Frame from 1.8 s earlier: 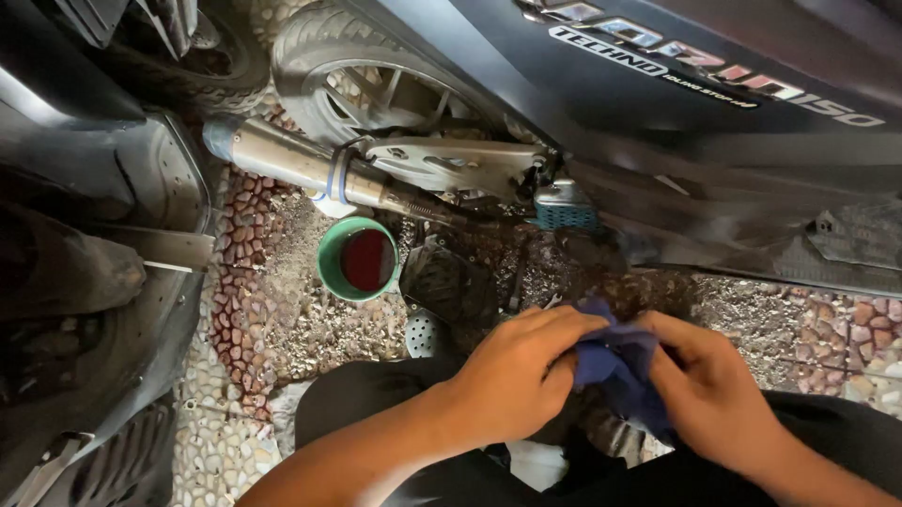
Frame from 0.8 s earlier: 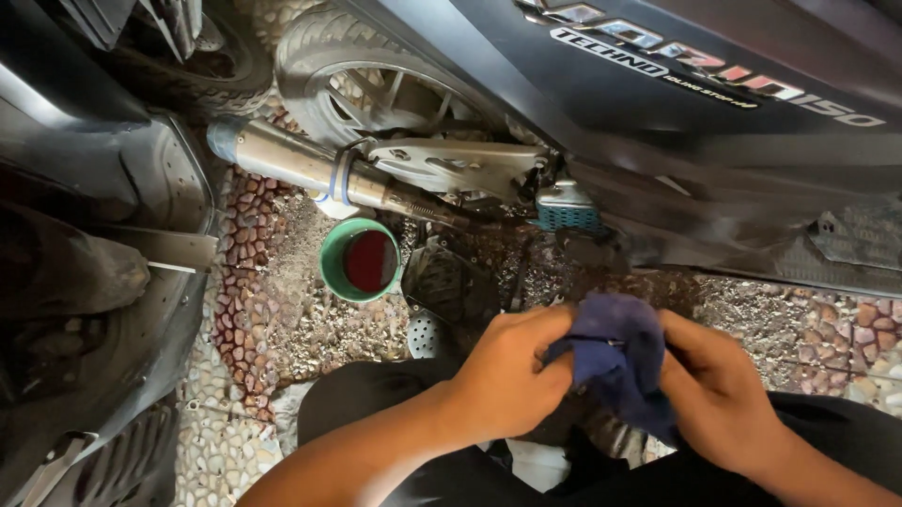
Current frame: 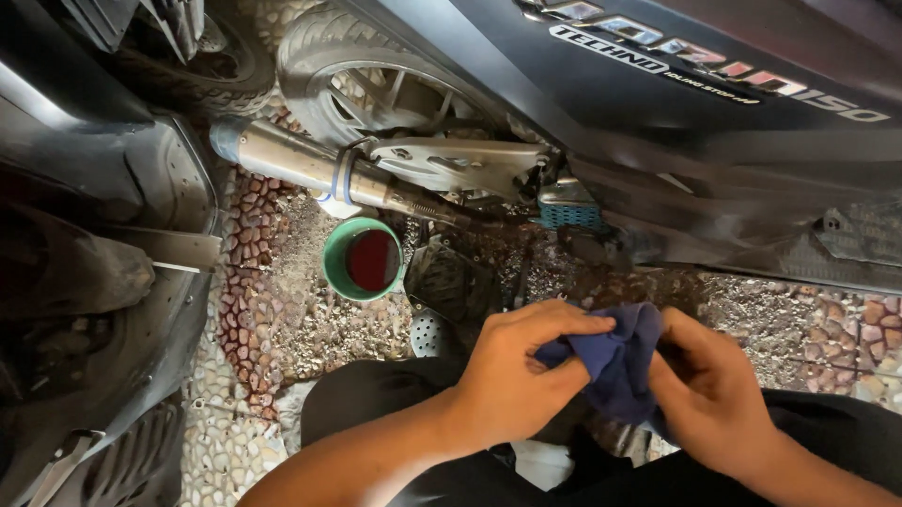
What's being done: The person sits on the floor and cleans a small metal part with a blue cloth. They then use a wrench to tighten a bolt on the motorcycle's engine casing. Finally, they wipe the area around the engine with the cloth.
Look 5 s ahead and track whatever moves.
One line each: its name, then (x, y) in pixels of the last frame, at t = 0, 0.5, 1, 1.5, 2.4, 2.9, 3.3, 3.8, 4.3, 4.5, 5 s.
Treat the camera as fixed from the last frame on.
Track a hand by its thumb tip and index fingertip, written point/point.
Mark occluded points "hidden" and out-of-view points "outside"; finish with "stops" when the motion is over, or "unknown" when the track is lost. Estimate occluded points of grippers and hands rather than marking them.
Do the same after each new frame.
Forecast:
blue cloth: (617, 358) (612, 341) (614, 362) (614, 360) (625, 342) (639, 327) (627, 343) (630, 332) (626, 341) (630, 325) (622, 331)
small metal bolt: hidden hidden hidden (604, 350) (613, 342) (615, 335) (616, 345) (621, 352) (617, 343) stops
left hand: (589, 357)/(606, 325) (577, 344)/(608, 316) (567, 359)/(599, 342) (582, 347)/(605, 333) (598, 355)/(602, 328) (594, 351)/(597, 324) (599, 358)/(608, 331) (605, 365)/(612, 347) (609, 364)/(614, 343) (606, 356)/(604, 333) (598, 363)/(603, 339)
right hand: (644, 358)/(629, 347) (652, 355)/(654, 345) (652, 366)/(633, 345) (659, 371)/(645, 361) (650, 353)/(634, 347) (664, 341)/(650, 325) (646, 370)/(652, 331) (637, 382)/(652, 339) (640, 344)/(621, 331) (657, 342)/(638, 316) (637, 365)/(635, 338)

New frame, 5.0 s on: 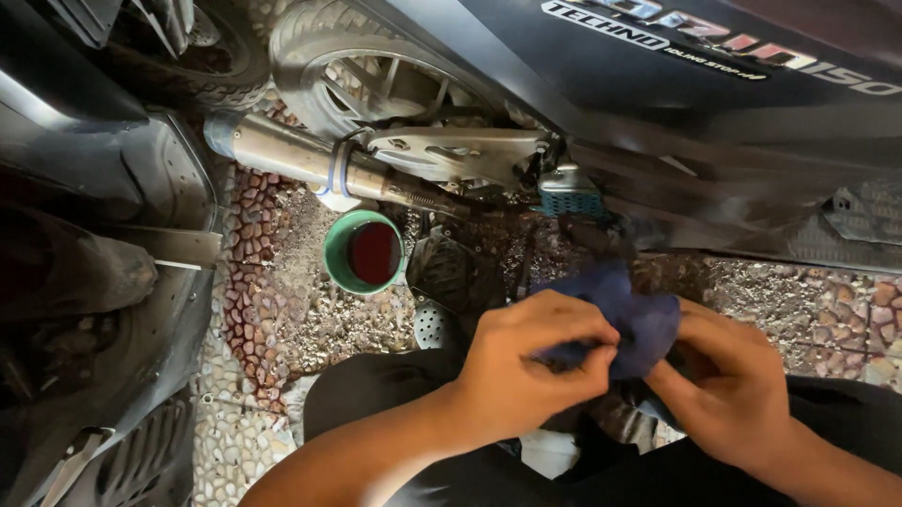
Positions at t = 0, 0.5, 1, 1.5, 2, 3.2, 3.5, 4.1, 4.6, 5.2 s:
blue cloth: (629, 321) (639, 321) (641, 321) (642, 297) (638, 322) (644, 318) (620, 327) (625, 329) (623, 339) (602, 370)
small metal bolt: (620, 333) (620, 336) (615, 334) (620, 324) (624, 317) (667, 305) (640, 312) hidden hidden hidden
left hand: (604, 355)/(608, 330) (609, 350)/(618, 327) (610, 349)/(611, 320) (596, 342)/(603, 315) (611, 344)/(612, 291) (583, 304)/(595, 304) (570, 326)/(597, 299) (596, 355)/(596, 325) (597, 347)/(603, 319) (586, 343)/(601, 322)
right hand: (644, 356)/(642, 328) (648, 347)/(642, 321) (653, 350)/(641, 322) (680, 321)/(663, 299) (660, 334)/(645, 312) (699, 317)/(691, 299) (673, 332)/(664, 302) (645, 357)/(655, 333) (645, 342)/(650, 323) (649, 357)/(649, 344)

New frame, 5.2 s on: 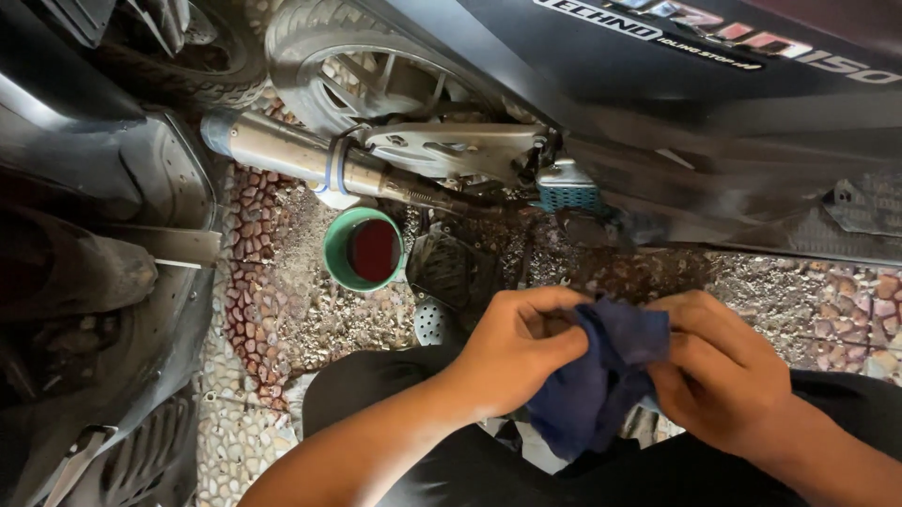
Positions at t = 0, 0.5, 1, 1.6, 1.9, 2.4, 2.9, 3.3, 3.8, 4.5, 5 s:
blue cloth: (603, 366) (609, 303) (625, 335) (616, 366) (625, 324) (622, 366) (625, 328) (622, 327) (611, 360) (636, 323) (629, 324)
small metal bolt: hidden hidden hidden hidden (623, 350) (636, 344) (632, 324) hidden hidden (625, 327) (621, 327)
left hand: (586, 339)/(602, 318) (600, 357)/(604, 314) (604, 369)/(595, 343) (597, 340)/(610, 341) (585, 355)/(593, 347) (593, 340)/(622, 335) (594, 336)/(603, 327) (604, 359)/(603, 322) (586, 344)/(599, 327) (597, 338)/(606, 308) (587, 328)/(599, 296)
right hand: (651, 354)/(650, 341) (630, 360)/(650, 341) (627, 372)/(648, 347) (650, 367)/(658, 337) (657, 350)/(641, 329) (648, 344)/(615, 310) (658, 323)/(629, 307) (647, 349)/(650, 353) (627, 381)/(645, 361) (660, 342)/(653, 326) (668, 339)/(658, 330)

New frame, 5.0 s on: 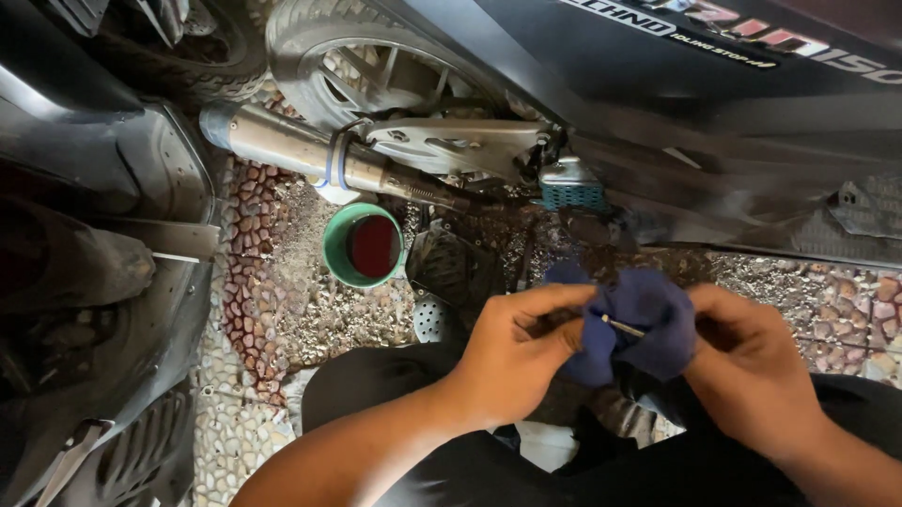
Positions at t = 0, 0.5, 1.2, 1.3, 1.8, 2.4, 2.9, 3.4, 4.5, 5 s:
blue cloth: (631, 324) (639, 321) (624, 328) (622, 326) (625, 345) (622, 340) (616, 301) (637, 340) (653, 323) (645, 337)
small metal bolt: (623, 327) (615, 336) (617, 329) (619, 331) (619, 337) (610, 315) (613, 316) (621, 325) (643, 335) (622, 340)
left hand: (589, 328)/(601, 296) (588, 324)/(612, 308) (589, 329)/(604, 298) (590, 333)/(601, 301) (594, 339)/(599, 305) (586, 313)/(609, 293) (594, 333)/(599, 301) (591, 339)/(600, 312) (594, 338)/(608, 303) (614, 351)/(620, 333)
right hand: (670, 339)/(660, 330) (679, 346)/(681, 308) (657, 355)/(652, 327) (650, 354)/(648, 329) (646, 359)/(666, 337) (657, 329)/(629, 315) (645, 339)/(646, 313) (652, 342)/(648, 303) (664, 334)/(633, 308) (652, 345)/(631, 324)

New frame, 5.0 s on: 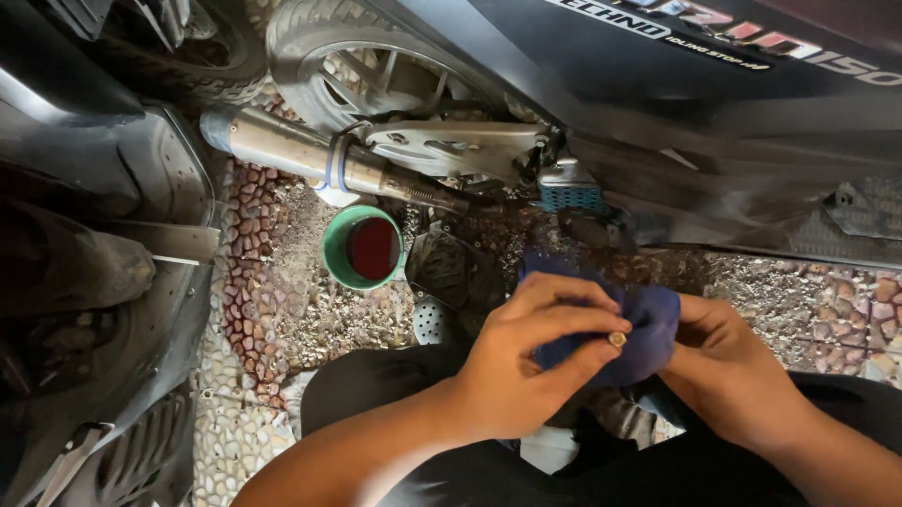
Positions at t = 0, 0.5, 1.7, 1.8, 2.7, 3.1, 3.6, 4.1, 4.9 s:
blue cloth: (637, 332) (618, 314) (626, 321) (629, 326) (544, 323) (548, 318) (569, 317) stops
small metal bolt: (617, 339) (585, 299) (608, 327) (606, 323) (544, 250) (521, 255) (507, 281) hidden hidden
left hand: (609, 351)/(615, 333) (571, 304)/(596, 281) (597, 340)/(596, 308) (596, 338)/(593, 305) (538, 258)/(537, 236) (516, 262)/(520, 237) (498, 287)/(513, 265) (497, 265)/(506, 233) (495, 218)/(486, 200)
right hand: (648, 346)/(627, 326) (633, 341)/(613, 314) (647, 344)/(643, 316) (652, 338)/(647, 312) (596, 312)/(581, 267) (584, 329)/(573, 315) (528, 282)/(528, 273) (516, 272)/(502, 261) (497, 309)/(496, 306)

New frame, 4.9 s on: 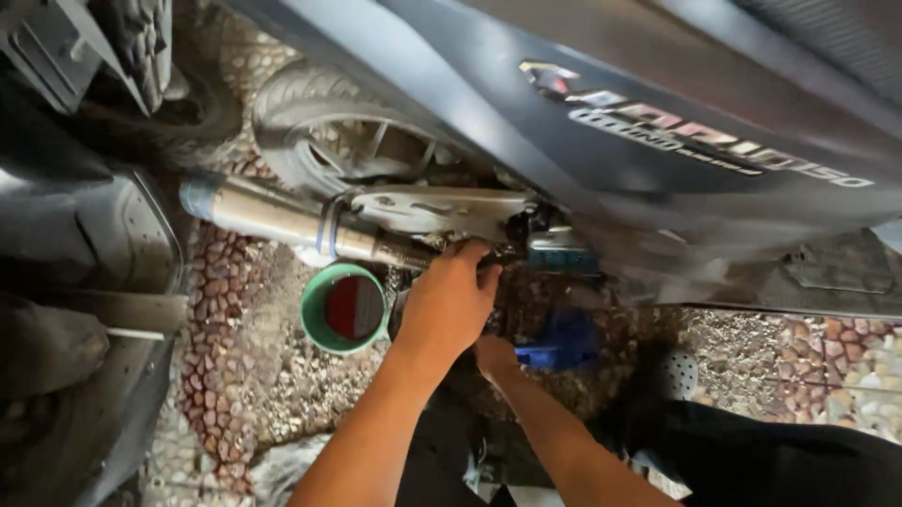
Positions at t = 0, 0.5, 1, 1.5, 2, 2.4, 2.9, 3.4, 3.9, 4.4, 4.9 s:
left hand: (497, 267)/(485, 250) (513, 276)/(499, 261) (524, 297)/(510, 283) (571, 291)/(565, 250) (567, 279)/(558, 255) (574, 281)/(563, 251) (583, 282)/(573, 251) (581, 279)/(569, 248) (578, 281)/(564, 249) (578, 281)/(568, 249) (564, 278)/(558, 247)
right hand: (481, 348)/(478, 345) (487, 347)/(481, 340) (532, 339)/(518, 329) (584, 326)/(573, 326) (583, 292)/(566, 286) (577, 276)/(592, 263) (585, 266)/(592, 251) (593, 257)/(620, 252) (559, 264)/(557, 252) (563, 265)/(575, 246) (569, 274)/(601, 253)

